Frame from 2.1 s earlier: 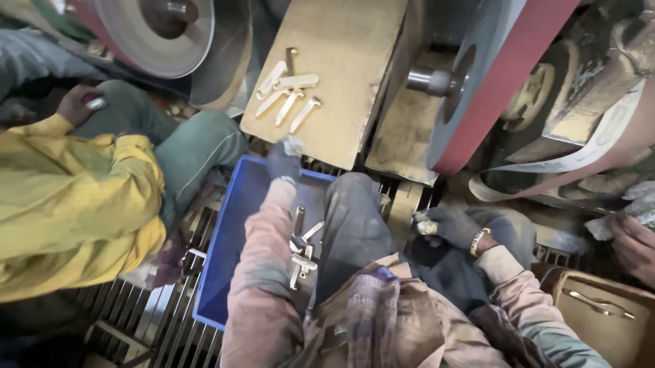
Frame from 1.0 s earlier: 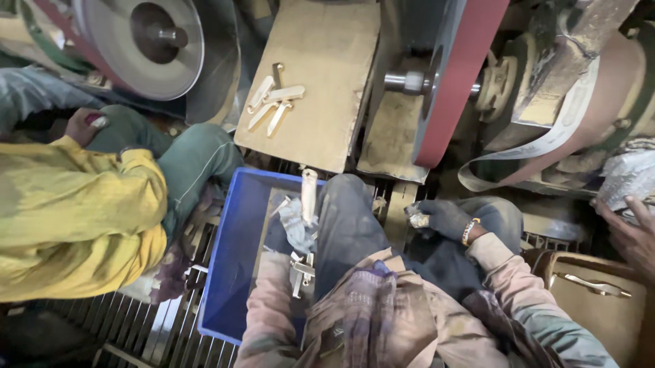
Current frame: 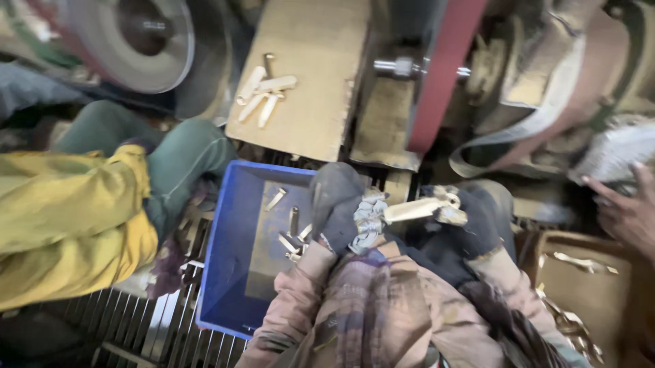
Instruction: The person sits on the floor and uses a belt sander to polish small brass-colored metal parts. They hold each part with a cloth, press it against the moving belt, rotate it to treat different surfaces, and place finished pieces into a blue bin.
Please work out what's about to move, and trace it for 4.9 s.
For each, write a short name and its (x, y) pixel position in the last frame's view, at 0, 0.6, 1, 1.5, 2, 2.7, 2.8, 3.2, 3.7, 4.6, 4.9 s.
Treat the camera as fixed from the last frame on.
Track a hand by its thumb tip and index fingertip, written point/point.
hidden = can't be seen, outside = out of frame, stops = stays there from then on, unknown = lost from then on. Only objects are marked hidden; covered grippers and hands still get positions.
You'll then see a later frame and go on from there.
brass lever handle: (414, 210) (405, 200) (406, 164) (403, 158) (400, 159) (415, 201) (416, 204) (415, 215) (419, 207) (427, 165) (418, 164)
pale blue-grey cloth: (368, 221) (370, 215) (375, 179) (372, 176) (373, 178) (380, 220) (380, 224) (381, 232) (382, 219) (399, 182) (392, 182)
left hand: (364, 207)/(370, 197) (373, 204)/(378, 192) (380, 168)/(386, 158) (371, 161)/(376, 156) (371, 159)/(377, 157) (376, 201)/(378, 183) (380, 211)/(384, 191) (389, 229)/(395, 208) (379, 201)/(381, 194) (403, 164)/(408, 161) (396, 167)/(400, 163)
right hand: (439, 209)/(433, 194) (431, 206)/(428, 189) (423, 170)/(422, 167) (422, 160)/(420, 160) (419, 161)/(415, 159) (434, 206)/(432, 184) (434, 211)/(433, 188) (433, 224)/(430, 200) (429, 223)/(432, 200) (446, 173)/(450, 173) (436, 168)/(441, 166)

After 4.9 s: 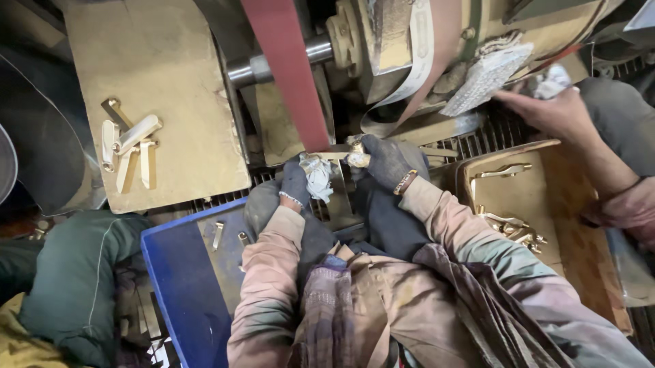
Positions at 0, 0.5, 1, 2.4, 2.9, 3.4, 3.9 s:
brass lever handle: (332, 155) (321, 156) (335, 154) (331, 149) (331, 153) (334, 149) (348, 173)
pale blue-grey cloth: (317, 178) (310, 177) (322, 176) (321, 174) (320, 177) (319, 175) (322, 198)
left hand: (313, 160)/(316, 153) (309, 161)/(312, 154) (316, 160)/(318, 154) (314, 156)/(316, 151) (308, 157)/(313, 151) (307, 153)/(314, 146) (317, 185)/(323, 172)
right hand: (351, 156)/(356, 150) (337, 154)/(339, 150) (358, 153)/(357, 149) (349, 146)/(351, 148) (349, 146)/(351, 146) (353, 148)/(351, 149) (382, 179)/(381, 168)

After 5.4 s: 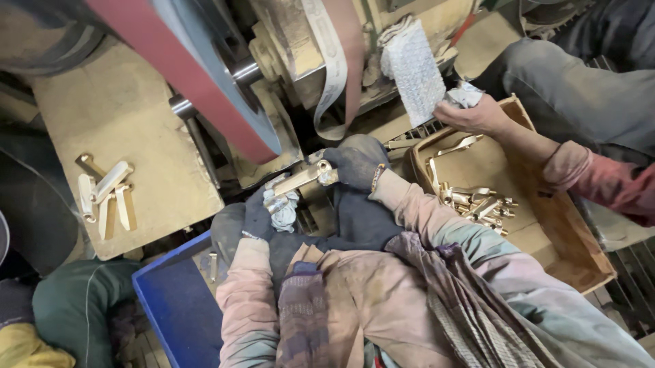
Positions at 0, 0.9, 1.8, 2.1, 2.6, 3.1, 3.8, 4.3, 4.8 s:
brass lever handle: (300, 179) (300, 180) (270, 171) (265, 170) (273, 171) (307, 188) (301, 188) (293, 192) (284, 196)
pale blue-grey cloth: (281, 208) (281, 209) (264, 200) (263, 196) (268, 203) (296, 228) (292, 228) (286, 230) (279, 222)
left hand: (278, 195)/(281, 179) (277, 195)/(277, 180) (257, 185)/(257, 176) (253, 180)/(255, 176) (257, 187)/(261, 181) (289, 216)/(294, 204) (292, 220)/(294, 200) (283, 219)/(286, 199) (277, 213)/(276, 195)
right hand: (325, 173)/(318, 163) (325, 175)/(319, 166) (290, 159)/(285, 156) (284, 154)/(279, 151) (287, 151)/(284, 151) (315, 174)/(302, 157) (309, 175)/(295, 157) (308, 179)/(294, 165) (315, 195)/(312, 195)

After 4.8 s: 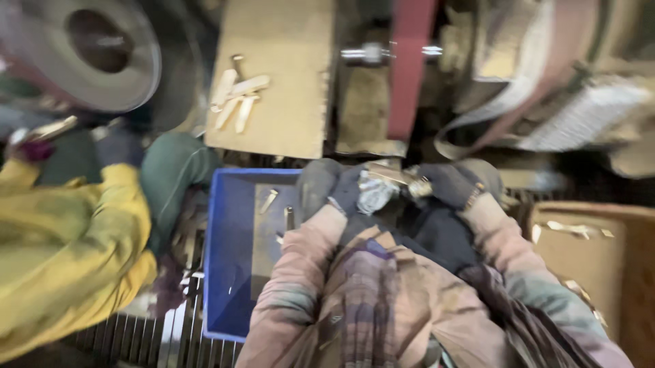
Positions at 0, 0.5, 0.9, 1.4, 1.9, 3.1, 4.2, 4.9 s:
brass lever handle: (391, 174) (392, 181) (398, 175) (394, 165) (392, 167) (398, 197) (362, 182) (279, 270)
pale blue-grey cloth: (375, 193) (381, 189) (380, 182) (376, 175) (376, 176) (387, 202) (362, 202) (297, 284)
left hand: (378, 185)/(385, 170) (389, 178)/(394, 166) (386, 173)/(390, 163) (383, 164)/(386, 158) (376, 164)/(383, 161) (384, 181)/(395, 175) (344, 192)/(344, 179) (283, 264)/(280, 265)
right hand: (418, 189)/(414, 188) (402, 205)/(398, 196) (395, 198)/(393, 187) (386, 192)/(386, 182) (393, 189)/(385, 184) (408, 199)/(404, 188) (411, 190)/(407, 174) (391, 197)/(389, 184)

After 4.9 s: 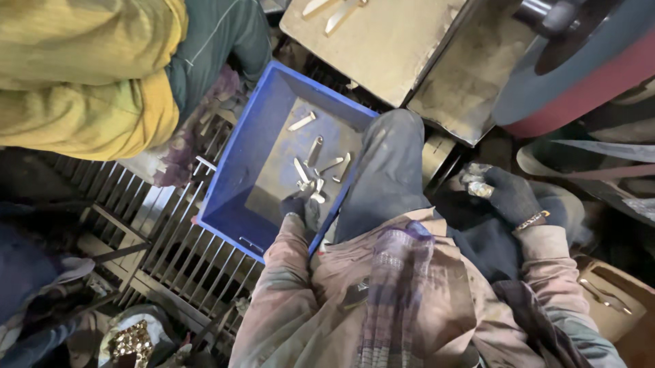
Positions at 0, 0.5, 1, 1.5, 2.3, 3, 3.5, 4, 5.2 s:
brass lever handle: (307, 191) (307, 189) (311, 188) (318, 184) (332, 175) (332, 175) hidden hidden hidden
brass lever handle: (341, 15) (341, 15) (341, 15) (341, 15) (341, 15) (351, 70) (396, 157) (493, 219) (481, 147)
pale blue-grey cloth: (312, 213) (320, 201) (329, 188) (338, 173) (328, 25) (335, 96) (358, 171) (437, 199) (445, 153)
left hand: (309, 187)/(304, 186) (323, 187)/(319, 191) (327, 189)/(313, 181) (333, 168)/(338, 160) (330, 26)/(327, 15) (336, 74)/(342, 74) (366, 165)/(381, 156) (450, 189)/(462, 176) (451, 136)/(458, 129)
right hand: (474, 188)/(476, 173) (466, 181)/(469, 168) (470, 180)/(473, 168) (473, 182)/(475, 173) (469, 178)/(472, 167) (475, 180)/(470, 164) (477, 195)/(479, 167) (523, 232)/(519, 211) (520, 159)/(516, 151)

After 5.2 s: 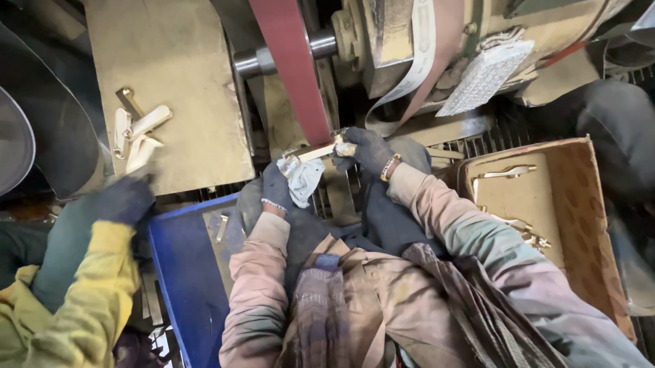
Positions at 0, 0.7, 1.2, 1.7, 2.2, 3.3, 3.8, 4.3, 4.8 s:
brass lever handle: (317, 153) (319, 156) (324, 180) (347, 212) (346, 216) (317, 153) (337, 180) (345, 160) (342, 153)
pale blue-grey cloth: (302, 179) (303, 179) (316, 212) (337, 248) (330, 252) (304, 178) (319, 204) (324, 183) (327, 173)
left hand: (292, 165)/(293, 155) (295, 164)/(297, 155) (299, 189)/(307, 177) (339, 229)/(330, 215) (331, 233)/(327, 213) (288, 161)/(295, 155) (313, 184)/(316, 176) (324, 169)/(328, 159) (320, 158)/(324, 155)
right hand: (339, 146)/(334, 141) (336, 144)/(333, 146) (357, 157)/(345, 153) (374, 203)/(360, 180) (373, 212)/(360, 186) (336, 142)/(334, 145) (359, 188)/(357, 170) (367, 177)/(371, 155) (361, 159)/(368, 144)

